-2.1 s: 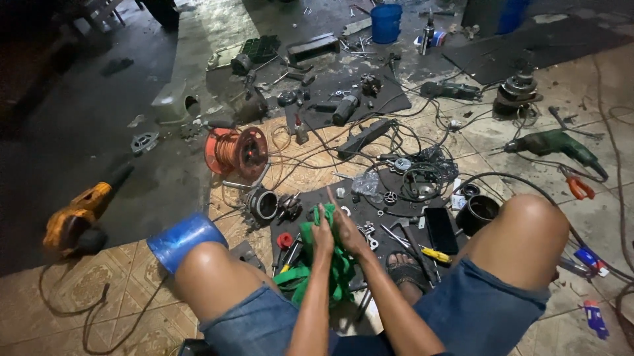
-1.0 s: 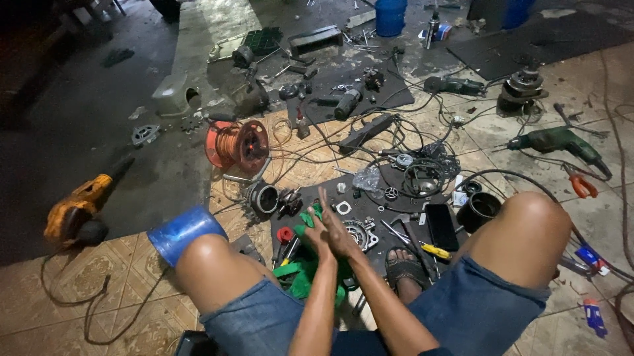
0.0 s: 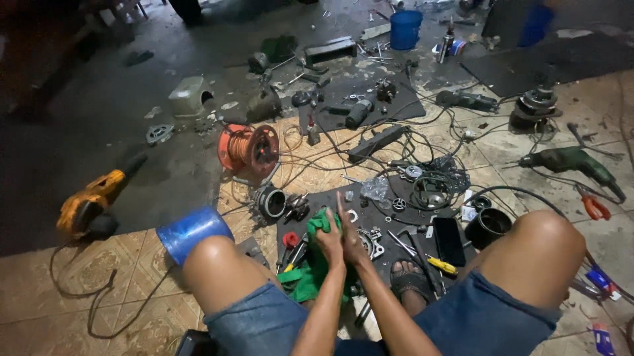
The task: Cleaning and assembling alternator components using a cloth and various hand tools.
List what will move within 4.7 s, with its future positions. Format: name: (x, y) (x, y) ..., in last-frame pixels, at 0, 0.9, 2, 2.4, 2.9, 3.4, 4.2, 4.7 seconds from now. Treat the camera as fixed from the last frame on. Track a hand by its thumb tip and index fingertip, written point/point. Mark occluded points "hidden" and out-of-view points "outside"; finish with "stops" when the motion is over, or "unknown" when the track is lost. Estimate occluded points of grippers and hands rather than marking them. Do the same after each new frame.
green cloth bag: (315, 259) (319, 260) (314, 266) (313, 266) (313, 266) (314, 264) (338, 252) (342, 252)
left hand: (327, 206)/(332, 221) (341, 219)/(342, 224) (327, 218)/(329, 226) (329, 216)/(314, 214) (331, 217)/(327, 222) (329, 210)/(336, 224) (322, 219)/(340, 231) (339, 224)/(342, 229)
right hand: (343, 222)/(335, 204) (348, 211)/(335, 190) (327, 216)/(330, 194) (337, 219)/(336, 204) (342, 227)/(339, 213) (350, 231)/(345, 219) (364, 231)/(361, 218) (362, 228)/(358, 212)

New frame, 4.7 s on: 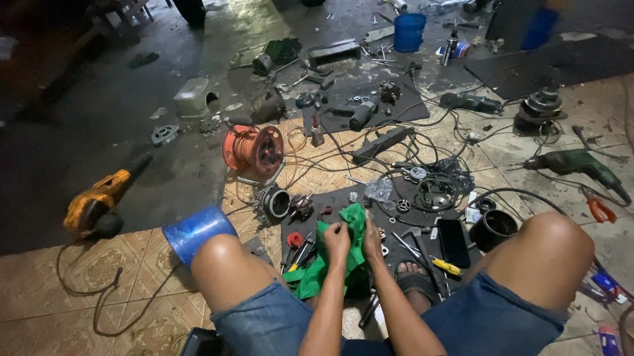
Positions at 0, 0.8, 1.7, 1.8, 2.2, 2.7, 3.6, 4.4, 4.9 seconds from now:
green cloth bag: (347, 253) (343, 248) (333, 248) (304, 241) (250, 226) stops
left hand: (344, 225)/(347, 229) (359, 221)/(339, 219) (317, 225)/(314, 231) (286, 227)/(286, 229) (269, 216)/(250, 236) (323, 218)/(318, 215) (324, 219)/(323, 217) (327, 219)/(325, 218) (330, 218)/(327, 217)
right hand: (367, 229)/(364, 213) (374, 218)/(377, 210) (342, 225)/(346, 215) (357, 212)/(362, 203) (419, 190)/(418, 180) (379, 195)/(383, 188) (375, 198)/(378, 192) stops

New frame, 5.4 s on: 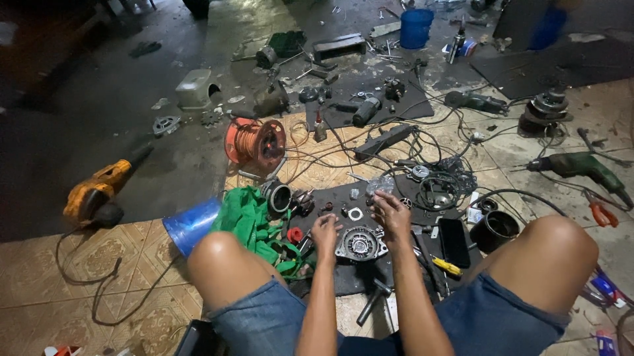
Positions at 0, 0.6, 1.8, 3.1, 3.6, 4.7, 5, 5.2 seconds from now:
silver alternator housing: (361, 244) (361, 244) (361, 244) (361, 244) (361, 244) (361, 244) (343, 201) (340, 211)
left hand: (335, 218)/(332, 216) (336, 217)/(334, 217) (338, 218)/(336, 217) (339, 217)/(336, 216) (332, 211)/(331, 212) (323, 220)/(320, 223) (318, 230)/(321, 235) (313, 241)/(317, 244)
right hand: (375, 199)/(377, 193) (374, 200)/(376, 194) (373, 202)/(375, 196) (369, 202)/(371, 196) (352, 201)/(352, 196) (374, 215)/(381, 212) (364, 221)/(375, 223) (366, 231)/(373, 232)

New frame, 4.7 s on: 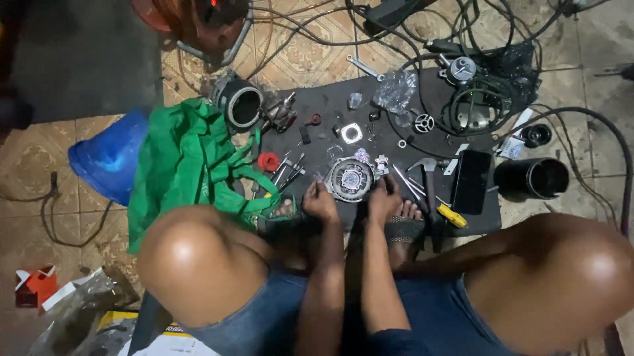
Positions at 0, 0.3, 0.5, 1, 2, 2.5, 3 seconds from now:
silver alternator housing: (351, 179) (344, 193) (338, 209) (341, 206) (337, 217) stops
left hand: (318, 180)/(314, 182) (311, 193)/(314, 197) (305, 204)/(309, 206) (306, 192)/(297, 195) (284, 208)/(283, 197) (284, 205)/(282, 195) (286, 209)/(283, 202)
right hand: (381, 181)/(390, 177) (368, 186)/(380, 187) (369, 199)/(377, 198) (376, 189)/(379, 182) (351, 205)/(370, 179) (331, 226)/(366, 176) (346, 208)/(369, 180)

